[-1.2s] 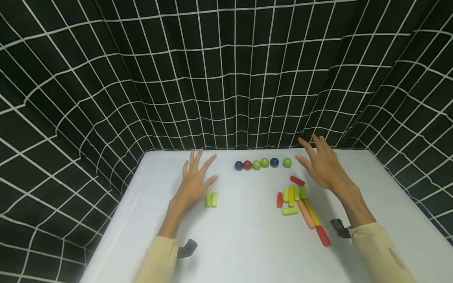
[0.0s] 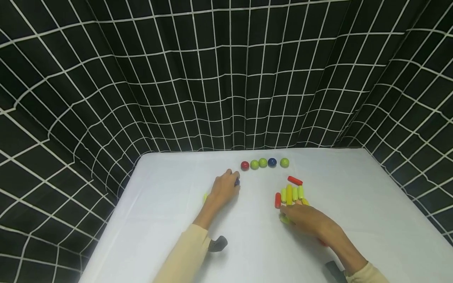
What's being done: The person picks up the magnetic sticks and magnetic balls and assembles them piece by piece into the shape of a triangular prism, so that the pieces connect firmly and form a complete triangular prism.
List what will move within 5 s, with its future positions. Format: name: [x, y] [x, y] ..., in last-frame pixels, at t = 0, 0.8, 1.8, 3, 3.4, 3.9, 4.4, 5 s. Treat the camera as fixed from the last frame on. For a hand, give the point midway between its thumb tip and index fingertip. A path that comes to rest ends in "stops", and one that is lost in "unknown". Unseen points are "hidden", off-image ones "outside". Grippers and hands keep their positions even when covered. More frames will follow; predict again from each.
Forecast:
dark blue magnetic ball: [237, 182] [237, 218] stops
short lime magnetic stick: [285, 219] [248, 219] [253, 221] stops
green magnetic ball: [285, 163] [285, 163] [285, 163] [278, 190] [265, 215] [268, 222] stops
short red magnetic stick: [277, 200] [277, 200] [277, 200] [277, 200] [277, 200] [276, 201] [275, 202] [266, 204]
left hand: [243, 181] [246, 219] [252, 220] [253, 222] stops
right hand: [287, 220] [253, 220] [284, 178] [277, 195] [268, 222] [273, 214] [278, 209] [267, 211]

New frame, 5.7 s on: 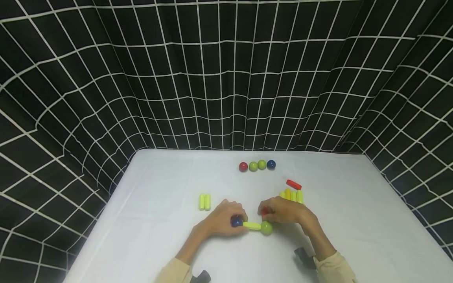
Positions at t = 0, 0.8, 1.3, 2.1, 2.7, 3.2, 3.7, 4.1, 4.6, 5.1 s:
dark blue magnetic ball: [271, 165] [273, 170] [262, 198] [265, 201] [264, 201] [264, 201] [264, 201] [264, 201] [252, 202] [250, 203]
short lime magnetic stick: [207, 202] [207, 202] [207, 202] [207, 202] hidden hidden [233, 209] [239, 209] [246, 208] [246, 211]
left hand: [252, 227] [250, 227] [250, 227] [249, 227] [234, 202] [229, 207] [243, 215] [248, 217] [252, 217] [252, 217]
right hand: [265, 220] [277, 173] [261, 201] [265, 200] [270, 231] [270, 233] [269, 231] [270, 229] [263, 228] [263, 230]

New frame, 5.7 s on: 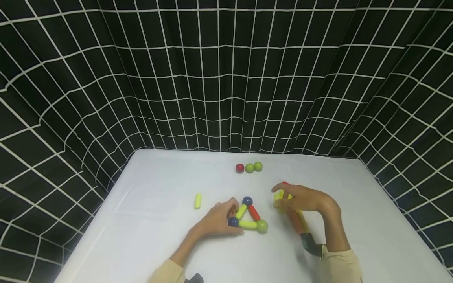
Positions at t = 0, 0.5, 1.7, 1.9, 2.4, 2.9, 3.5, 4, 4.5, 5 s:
short lime magnetic stick: [294, 199] [294, 201] [303, 191] [302, 192] [304, 186] [260, 190] [237, 209] stops
right hand: [278, 201] [298, 197] [302, 197] [303, 199] [302, 194] [263, 193] [240, 214] stops

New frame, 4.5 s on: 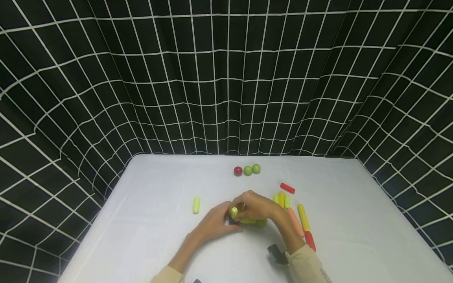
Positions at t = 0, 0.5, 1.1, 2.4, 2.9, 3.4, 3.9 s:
green magnetic ball: [256, 169] [256, 169] [256, 169] [256, 169] [263, 178] stops
right hand: [238, 217] [237, 217] [237, 217] [261, 171] [264, 178] [291, 191] [289, 198]

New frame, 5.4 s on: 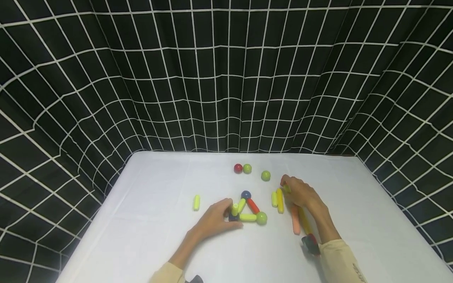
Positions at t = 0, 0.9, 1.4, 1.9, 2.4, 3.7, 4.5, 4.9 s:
green magnetic ball: [265, 175] [265, 175] [265, 175] [265, 175] [265, 177] [266, 204] stops
short lime magnetic stick: [287, 189] [266, 204] [263, 211] stops
left hand: [242, 220] [242, 217] [242, 216] [243, 217] [242, 216] [242, 216] [239, 175] [241, 177]
right hand: [288, 191] [269, 206] [264, 216] [265, 215] [268, 181] [267, 219] stops

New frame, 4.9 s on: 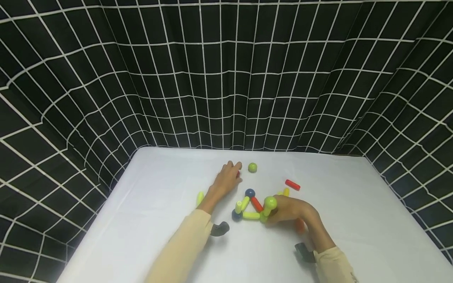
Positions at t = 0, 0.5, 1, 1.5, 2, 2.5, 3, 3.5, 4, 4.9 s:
red magnetic ball: [239, 170] [239, 201] [239, 198] stops
short lime magnetic stick: [279, 198] [279, 198] [279, 198] [279, 198] [279, 197] [279, 200] [277, 181] [256, 198] stops
left hand: [246, 175] [250, 203] [251, 202] [249, 211] [248, 214] [247, 213] [247, 214] [248, 213] stops
right hand: [272, 221] [271, 221] [271, 221] [293, 184] [280, 200] [280, 207] [281, 186] [262, 202] [261, 203] [296, 203]

